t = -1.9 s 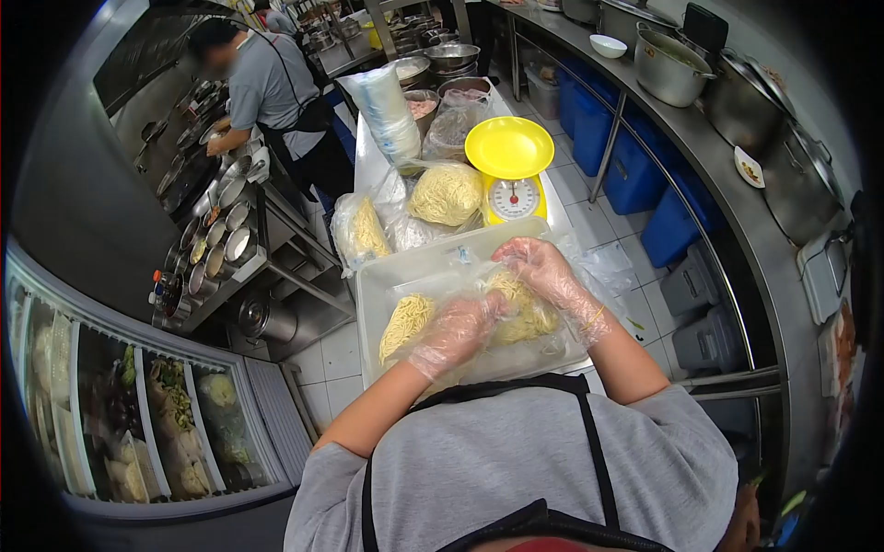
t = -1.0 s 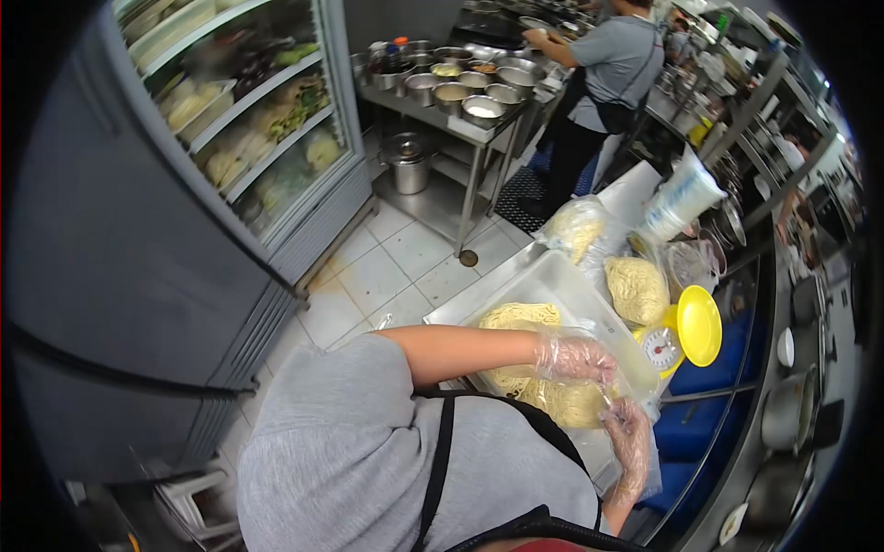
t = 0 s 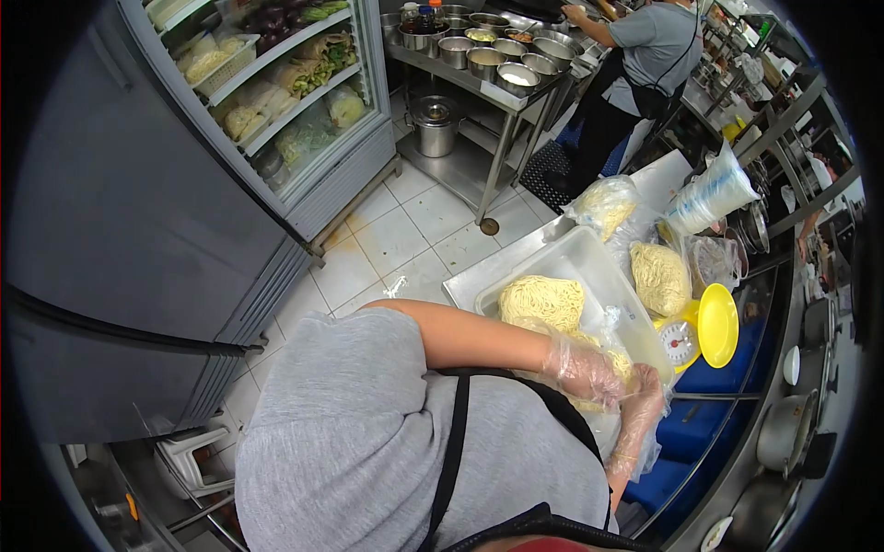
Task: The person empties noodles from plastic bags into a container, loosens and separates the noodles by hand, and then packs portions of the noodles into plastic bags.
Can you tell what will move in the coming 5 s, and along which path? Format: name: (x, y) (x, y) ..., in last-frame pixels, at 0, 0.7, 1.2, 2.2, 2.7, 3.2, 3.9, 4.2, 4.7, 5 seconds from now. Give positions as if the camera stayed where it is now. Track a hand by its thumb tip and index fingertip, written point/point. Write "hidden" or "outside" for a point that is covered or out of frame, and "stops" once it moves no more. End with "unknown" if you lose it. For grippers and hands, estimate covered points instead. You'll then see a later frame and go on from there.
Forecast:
clear plastic noodle bag: (608, 362) (587, 378) (594, 368) (629, 339) (603, 352) (608, 353) (597, 369) (618, 367) (643, 356) (625, 312)
bundle of yellow noodles: (597, 375) (573, 384) (590, 371) (624, 338) (601, 354) (599, 352) (599, 345) (603, 366) (637, 382) (604, 378)
left hand: (605, 405)/(606, 403) (627, 381)/(637, 363) (597, 374)/(592, 369) (627, 327)/(622, 320) (632, 323)/(622, 312) (630, 373)/(622, 370) (579, 383)/(598, 360) (615, 361)/(623, 347) (652, 335)/(674, 311) (624, 291)/(645, 270)
right hand: (635, 381)/(635, 373) (645, 341)/(645, 335) (652, 338)/(651, 337) (638, 378)/(615, 360) (633, 355)/(641, 352) (594, 376)/(657, 345) (591, 389)/(614, 377) (627, 372)/(641, 372) (654, 392)/(674, 380) (642, 409)/(656, 394)

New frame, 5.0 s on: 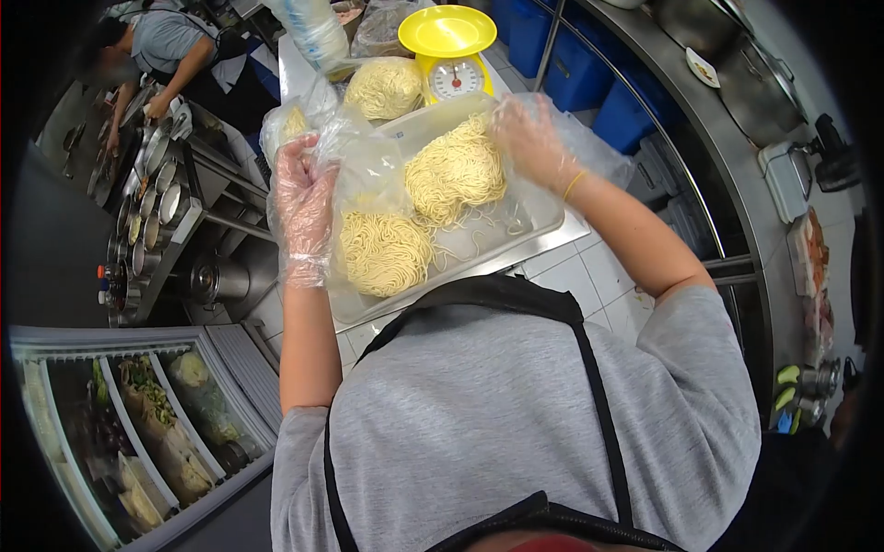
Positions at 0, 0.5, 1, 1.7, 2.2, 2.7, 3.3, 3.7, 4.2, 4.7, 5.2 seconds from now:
clear plastic noodle bag: (362, 166) (341, 196) (352, 186) (436, 156) (460, 124) (638, 148) (675, 286) (699, 304) (713, 348) hidden hidden
crumpled clear plastic bag: (532, 138) (527, 171) (545, 172) (511, 195) (575, 169) (730, 189) (720, 305) (746, 326) (725, 347) hidden hidden
left hand: (337, 165)/(316, 139) (315, 212)/(293, 190) (316, 196)/(292, 167) (413, 168)/(387, 115) (422, 107)/(418, 69) (606, 131)/(600, 116) (683, 285)/(673, 281) (692, 295)/(689, 282) (654, 309)/(658, 291) (660, 246)/(652, 239) (603, 257)/(592, 252)
right hand: (508, 141)/(494, 121) (497, 186)/(495, 137) (518, 183)/(515, 140) (476, 142)/(469, 129) (462, 180)/(482, 74) (663, 183)/(687, 153) (665, 291)/(680, 283) (702, 320)/(721, 303) (722, 348)/(717, 349) (753, 313)/(749, 306) (737, 360)/(737, 366)

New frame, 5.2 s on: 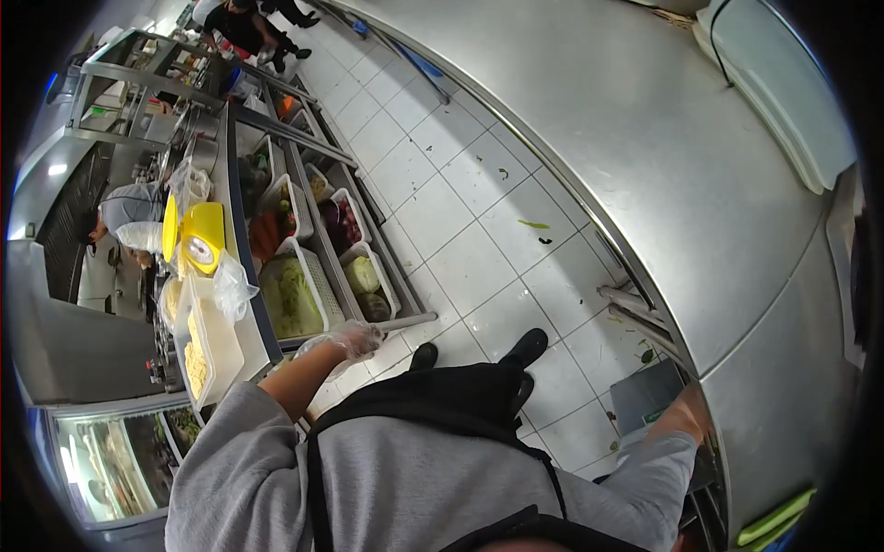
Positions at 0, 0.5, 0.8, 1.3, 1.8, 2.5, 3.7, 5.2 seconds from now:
bundle of yellow noodles: (206, 338) (206, 338) (206, 338) (206, 338) (210, 328) (202, 335) (208, 324) (182, 347)
left hand: (376, 350)/(376, 341) (381, 381)/(386, 368) (266, 422)/(272, 409) (172, 377)/(168, 363) (186, 320)/(202, 313) (209, 355)/(199, 317) (210, 345)/(198, 310) (196, 363)/(164, 328)
right hand: (702, 465)/(710, 466) (716, 448)/(734, 452) (557, 399)/(582, 396) (187, 362)/(181, 328) (180, 325)/(193, 293) (188, 358)/(186, 329) (213, 353)/(206, 319) (182, 362)/(170, 341)

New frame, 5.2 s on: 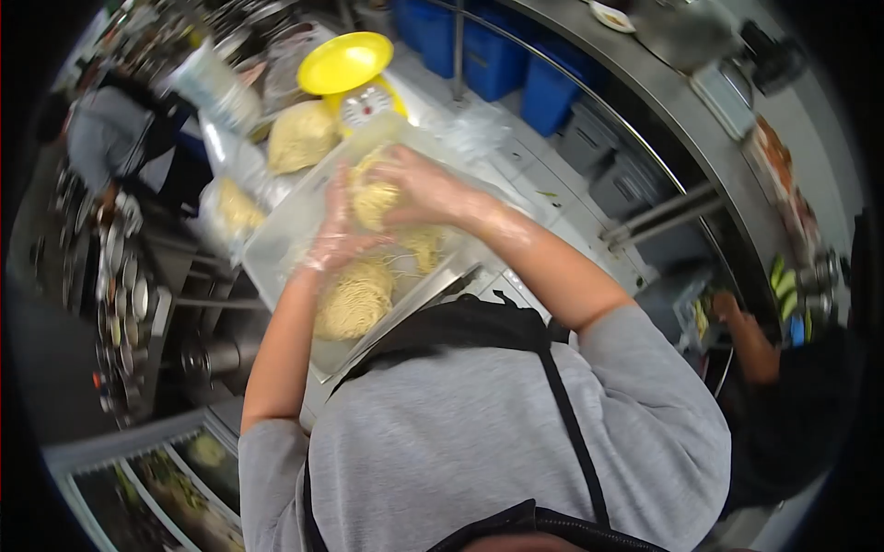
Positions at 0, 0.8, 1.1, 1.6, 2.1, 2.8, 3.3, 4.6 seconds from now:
bundle of yellow noodles: (380, 200) (403, 191) (402, 204) (372, 185) (388, 192) (374, 185) (393, 211) (364, 200)
left hand: (391, 236)/(344, 160) (407, 209)/(384, 147) (392, 235)/(374, 160) (386, 226)/(337, 154) (381, 235)/(364, 161) (361, 218)/(342, 163) (349, 223)/(327, 175) (313, 121)/(313, 99)
right hand: (392, 218)/(372, 178) (413, 205)/(402, 172) (407, 208)/(400, 164) (394, 205)/(377, 159) (391, 204)/(372, 156) (401, 186)/(381, 149) (428, 200)/(398, 161) (370, 173)/(361, 84)

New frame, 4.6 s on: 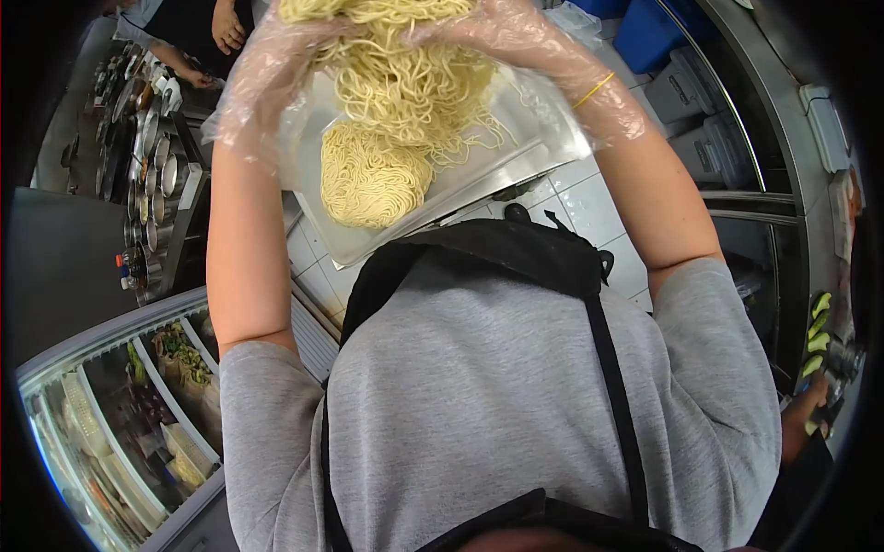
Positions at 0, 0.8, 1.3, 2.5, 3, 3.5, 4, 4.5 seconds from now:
bundle of yellow noodles: (403, 69) (430, 83) (421, 90) (452, 73) stops
bundle of yellow noodles: (374, 174) (374, 174) (374, 174) (366, 175) (345, 129) (360, 140) (367, 152) (360, 147)
left hand: outside (434, 125)/(423, 61) (373, 44)/outside (353, 173)/(358, 167) (368, 172)/(293, 139) (367, 182)/(332, 134) (381, 186)/(346, 120) (349, 171)/(320, 113)
right hand: (419, 41)/outside (473, 110)/(428, 76) (464, 46)/(451, 12) (348, 157)/(360, 113) (372, 82)/(391, 77) (398, 141)/(357, 81) (389, 173)/(337, 123) (340, 156)/(319, 133)

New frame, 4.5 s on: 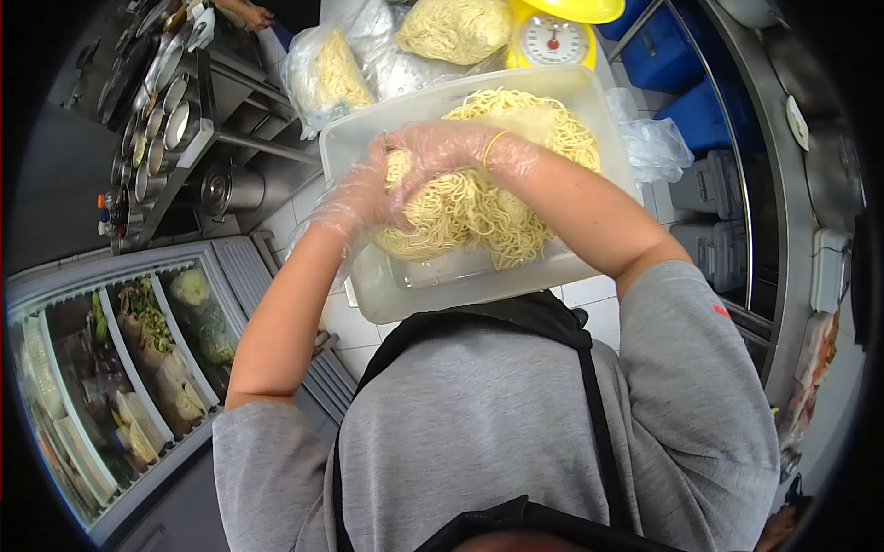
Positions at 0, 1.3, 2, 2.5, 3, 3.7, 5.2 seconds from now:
bundle of yellow noodles: (425, 204) (451, 251) (455, 244) (465, 238) (432, 251) (460, 278) (441, 196)
left hand: (409, 231)/(388, 143) (450, 271)/(433, 166) (444, 256)/(412, 192) (440, 260)/(425, 165) (412, 221)/(398, 161) (448, 220)/(431, 156) (441, 236)/(405, 166)
right hand: (404, 212)/(379, 164) (456, 248)/(457, 177) (466, 203)/(460, 149) (500, 251)/(475, 158) (483, 242)/(473, 175) (458, 202)/(451, 164) (476, 260)/(492, 189)

